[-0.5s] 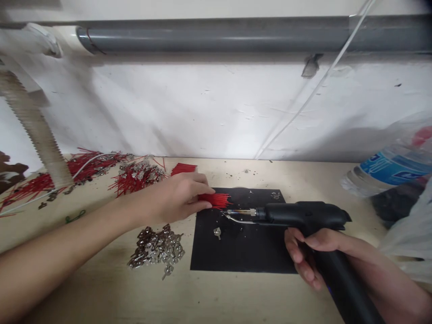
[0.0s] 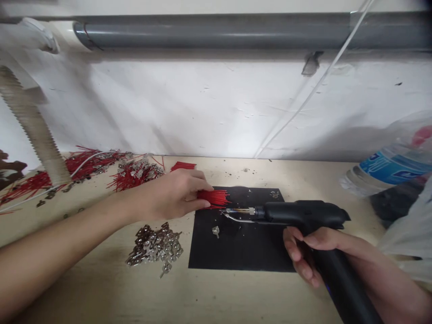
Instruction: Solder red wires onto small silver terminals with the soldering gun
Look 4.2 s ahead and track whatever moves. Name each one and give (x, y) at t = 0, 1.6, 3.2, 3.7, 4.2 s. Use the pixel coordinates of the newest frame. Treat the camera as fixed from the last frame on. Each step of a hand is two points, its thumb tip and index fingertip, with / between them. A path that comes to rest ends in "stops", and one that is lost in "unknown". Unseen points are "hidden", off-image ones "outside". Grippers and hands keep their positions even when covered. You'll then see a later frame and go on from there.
short red wire: hidden hidden (219, 220) (219, 216) (211, 214)
left hand: (208, 201)/(209, 203) (206, 193)/(200, 203) (213, 229)/(212, 249) (218, 231)/(220, 238) (200, 233)/(222, 243)
right hand: (294, 233)/(296, 256) (297, 232)/(297, 253) (295, 228)/(296, 243) (297, 228)/(296, 245) unknown

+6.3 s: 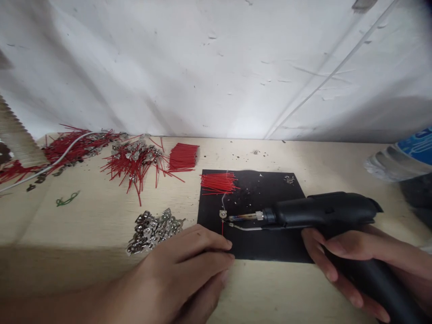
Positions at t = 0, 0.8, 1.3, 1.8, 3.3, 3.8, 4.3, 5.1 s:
black soldering gun: (327, 209) (327, 209) (328, 208) (328, 208) hidden hidden (332, 201) (333, 200)
small silver terminal: hidden hidden hidden hidden hidden (167, 215) (203, 220) (218, 214)
left hand: (219, 260)/(241, 273) (218, 258)/(242, 274) (217, 257)/(239, 269) (220, 259)/(242, 271) (164, 177)/(171, 176) (158, 207)/(158, 216) (197, 208)/(187, 226) (209, 190)/(207, 202)
right hand: (315, 236)/(331, 270) (317, 234)/(330, 264) (314, 225)/(299, 232) (323, 234)/(325, 256) unknown

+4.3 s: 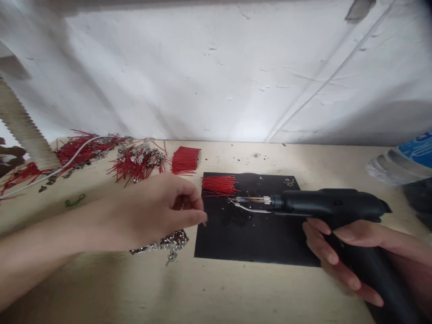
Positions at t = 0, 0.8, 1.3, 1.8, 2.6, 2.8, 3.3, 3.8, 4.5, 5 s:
black soldering gun: (332, 203) (333, 203) (336, 212) (324, 209) (319, 207) stops
small silver terminal: (205, 221) (219, 216) stops
short red wire: hidden hidden (212, 201) (214, 213) (215, 231) (217, 230) (219, 227) stops
left hand: (198, 210)/(189, 227) (211, 192)/(209, 204) (203, 212)/(213, 226) unknown
right hand: (326, 225)/(321, 239) (323, 225)/(315, 234) (324, 242)/(320, 259) (315, 236)/(318, 260) (305, 231)/(324, 266) (305, 230)/(323, 266) (306, 228)/(324, 268) (304, 227)/(321, 265) (307, 227)/(321, 264) (309, 227)/(323, 266)

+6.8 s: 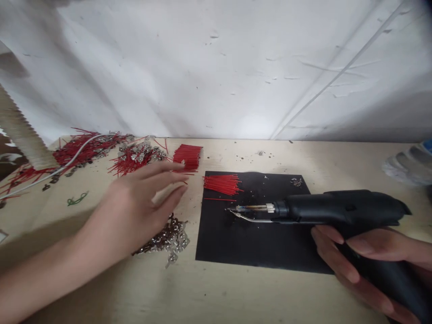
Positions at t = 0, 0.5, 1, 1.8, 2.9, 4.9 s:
black soldering gun: hidden hidden (348, 205) (347, 204) (346, 203) (317, 194)
small silver terminal: (202, 195) (180, 170) stops
short red wire: (199, 211) (169, 185) stops
short red wire: (220, 200) (220, 200) (220, 200) (220, 200) hidden (218, 235)
left hand: (183, 187)/(189, 186) (165, 223)/(165, 235) (215, 218)/(208, 233) (216, 219)/(216, 225) (221, 212)/(219, 221) (240, 285)/(246, 280)

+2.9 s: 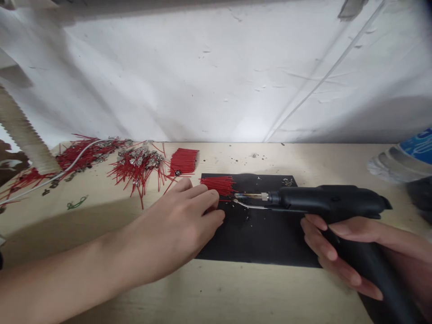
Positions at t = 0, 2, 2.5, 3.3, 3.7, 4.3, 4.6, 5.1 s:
black soldering gun: (332, 201) (304, 192) (301, 194) (300, 194) (301, 194) (300, 194) (303, 195) (301, 191)
left hand: (217, 212)/(215, 221) (234, 280)/(240, 276) (225, 272)/(235, 270) (219, 269)/(230, 267) (218, 262)/(232, 259) (216, 263)/(230, 263) (213, 263)/(229, 262) (215, 260)/(232, 259)
right hand: (322, 221)/(318, 234) (292, 222)/(303, 243) (293, 223)/(306, 240) (288, 221)/(309, 248) (289, 221)/(306, 242) (291, 221)/(303, 240) (300, 223)/(307, 243) (295, 218)/(302, 234)

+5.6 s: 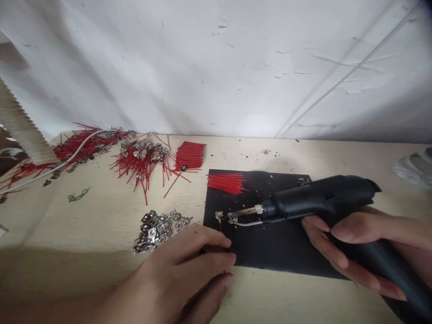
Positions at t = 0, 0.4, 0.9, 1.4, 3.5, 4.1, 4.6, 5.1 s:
black soldering gun: (328, 194) (333, 191) (337, 191) (338, 191) (371, 202) (381, 202) (382, 197) (379, 197)
small silver terminal: (219, 215) (219, 217) (180, 167) (180, 167) hidden hidden hidden hidden
short red wire: (221, 227) (221, 230) (182, 184) (182, 184) hidden hidden hidden hidden
left hand: (225, 261)/(243, 264) (223, 267)/(240, 270) (187, 193)/(188, 198) (184, 214)/(178, 231) (220, 181)/(229, 187) (221, 176)/(221, 191) (222, 172)/(218, 187) (221, 181)/(223, 192)
right hand: (325, 223)/(317, 241) (330, 220)/(320, 237) (333, 219)/(332, 240) (336, 218)/(334, 239) (359, 224)/(348, 237) (363, 226)/(355, 240) (354, 220)/(340, 231) (354, 219)/(339, 233)

